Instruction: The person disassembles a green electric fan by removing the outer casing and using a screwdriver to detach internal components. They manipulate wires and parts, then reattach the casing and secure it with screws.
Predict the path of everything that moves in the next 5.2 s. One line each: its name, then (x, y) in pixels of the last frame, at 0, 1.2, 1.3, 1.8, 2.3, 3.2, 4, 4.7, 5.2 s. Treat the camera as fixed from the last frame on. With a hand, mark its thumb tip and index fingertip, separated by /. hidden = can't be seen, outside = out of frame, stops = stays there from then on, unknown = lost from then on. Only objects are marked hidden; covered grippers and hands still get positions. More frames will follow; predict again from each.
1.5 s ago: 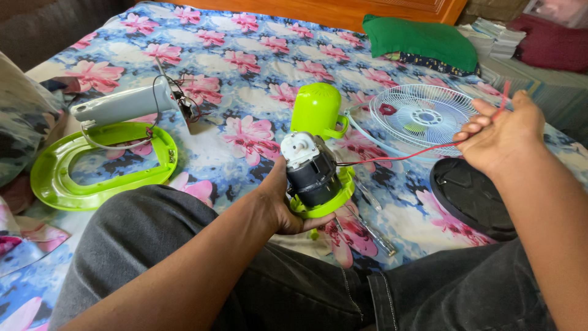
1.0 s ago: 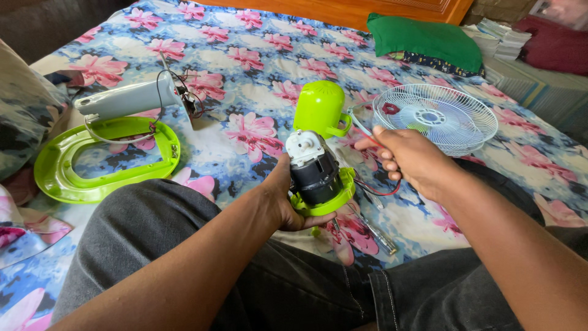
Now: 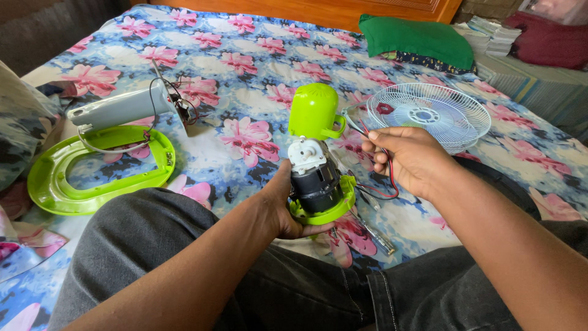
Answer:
black fan motor assembly with green plate, grey bracket and wires: (316, 185) (324, 189) (325, 192) (329, 195) (331, 198) (339, 203) (345, 204) (350, 210) (340, 183)
left hand: (292, 151)/(328, 184) (306, 154)/(335, 188) (306, 156)/(337, 189) (307, 159)/(343, 190) (307, 162)/(342, 192) (320, 164)/(350, 195) (329, 163)/(358, 200) (336, 168)/(351, 199) (312, 145)/(353, 182)
right hand: (375, 135)/(367, 140) (346, 168)/(345, 161) (346, 168)/(346, 161) (351, 172)/(357, 167) (353, 169)/(348, 170) (352, 175)/(350, 177) (355, 170)/(352, 172) (361, 178)/(368, 170) (380, 147)/(368, 165)

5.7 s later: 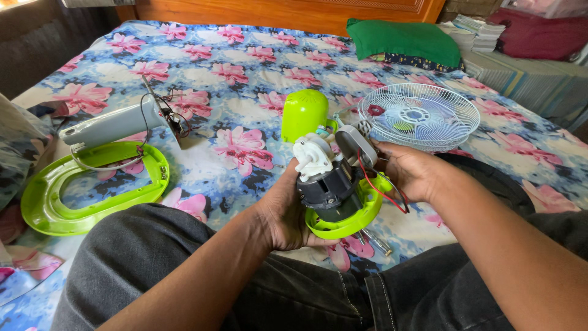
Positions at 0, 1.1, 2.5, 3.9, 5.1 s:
black fan motor assembly with green plate, grey bracket and wires: (331, 190) (333, 194) (333, 190) (346, 209) (323, 186)
left hand: (303, 145)/(349, 186) (306, 153)/(343, 181) (300, 143)/(354, 182) (317, 153)/(362, 200) (297, 143)/(345, 183)
right hand: (373, 141)/(362, 156) (353, 163)/(375, 171) (376, 126)/(360, 135) (560, 128)/(535, 117) (384, 141)/(374, 141)

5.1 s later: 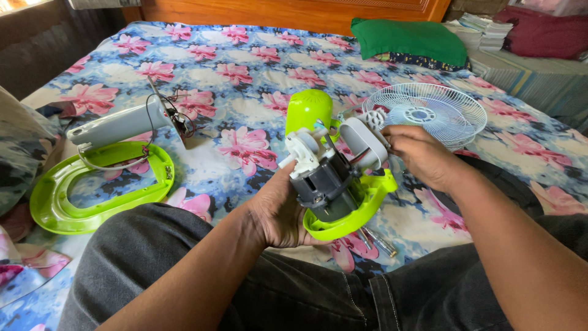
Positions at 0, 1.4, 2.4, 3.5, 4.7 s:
black fan motor assembly with green plate, grey bracket and wires: (329, 188) (317, 193) (305, 111) (277, 120) (298, 156)
left hand: (303, 145)/(352, 184) (305, 149)/(331, 186) (259, 118)/(292, 144) (247, 117)/(288, 119) (282, 147)/(305, 164)
right hand: (391, 142)/(381, 142) (381, 164)/(361, 145) (366, 118)/(355, 128) (321, 141)/(321, 135) (330, 145)/(326, 157)

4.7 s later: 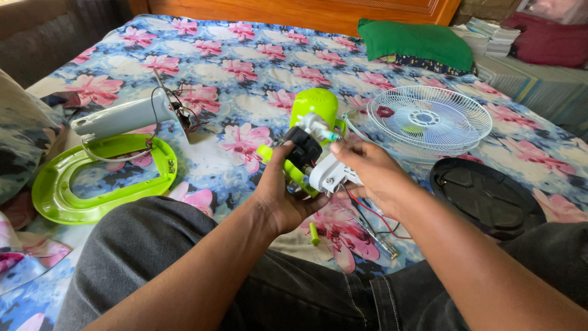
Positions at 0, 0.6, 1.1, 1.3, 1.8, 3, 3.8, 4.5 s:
black fan motor assembly with green plate, grey bracket and wires: (303, 154) (275, 148) (289, 172) (294, 180) (278, 184) (299, 193) (291, 197) (301, 195)
left hand: (288, 144)/(309, 162) (286, 160)/(309, 151) (309, 166)/(356, 169) (320, 175)/(360, 189) (352, 191)/(354, 218) (275, 166)/(271, 173) (279, 138)/(275, 127) (302, 157)/(273, 132)
right hand: (336, 144)/(331, 156) (316, 156)/(327, 155) (307, 174)/(321, 150) (320, 173)/(325, 162) (330, 173)/(328, 172) (321, 177)/(323, 196) (311, 207)/(306, 190) (356, 214)/(356, 205)

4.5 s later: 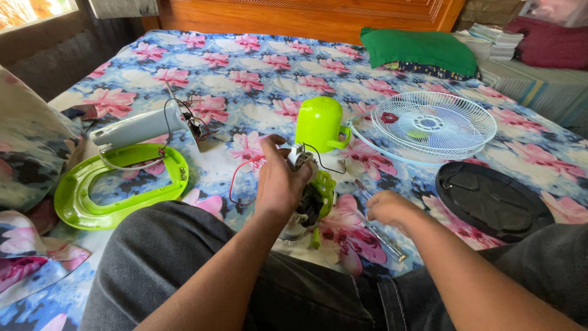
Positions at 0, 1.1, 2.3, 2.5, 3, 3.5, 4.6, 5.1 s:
clear-handled screwdriver: (387, 244) (354, 174) (345, 184) (350, 183) (348, 183) (343, 188) stops
left hand: (308, 166)/(280, 142) (318, 174)/(299, 166) (296, 151)/(263, 129) (295, 160)/(269, 152) (317, 191)/(296, 165) (303, 165)/(291, 157) (306, 166)/(293, 157) (291, 157)/(287, 160)
right hand: (363, 221)/(363, 212) (355, 186)/(353, 182) (334, 189)/(339, 194) (336, 187)/(337, 190) (333, 185)/(334, 188) (325, 188)/(330, 191) (326, 189)/(331, 193) (329, 188)/(335, 196)

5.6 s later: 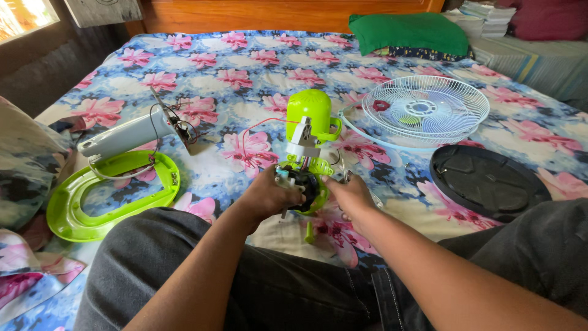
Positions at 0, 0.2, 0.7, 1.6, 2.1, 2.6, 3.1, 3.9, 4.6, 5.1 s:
black fan motor assembly with green plate, grey bracket and wires: (301, 187) (304, 188) (308, 187) (281, 185) (269, 179) (248, 184) (241, 163) (254, 179) (261, 180) (260, 179)
clear-handled screwdriver: (345, 174) (343, 175) (351, 191) (351, 222) (350, 223) (353, 221) (349, 225) (346, 229) (339, 232) (338, 230)
left hand: (303, 198)/(295, 176) (307, 203)/(300, 178) (304, 210)/(298, 173) (276, 170)/(272, 172) (260, 161)/(255, 162) (242, 159)/(238, 163) (221, 144)/(224, 149) (250, 157)/(230, 147) (259, 160)/(245, 152) (260, 158)/(242, 152)
right hand: (324, 179)/(333, 185) (325, 180)/(331, 187) (351, 166)/(347, 176) (338, 213)/(335, 209) (339, 212)/(336, 213) (340, 210)/(339, 210) (333, 213)/(334, 216) (329, 221)/(329, 224) (325, 222)/(324, 220) (325, 219)/(324, 219)

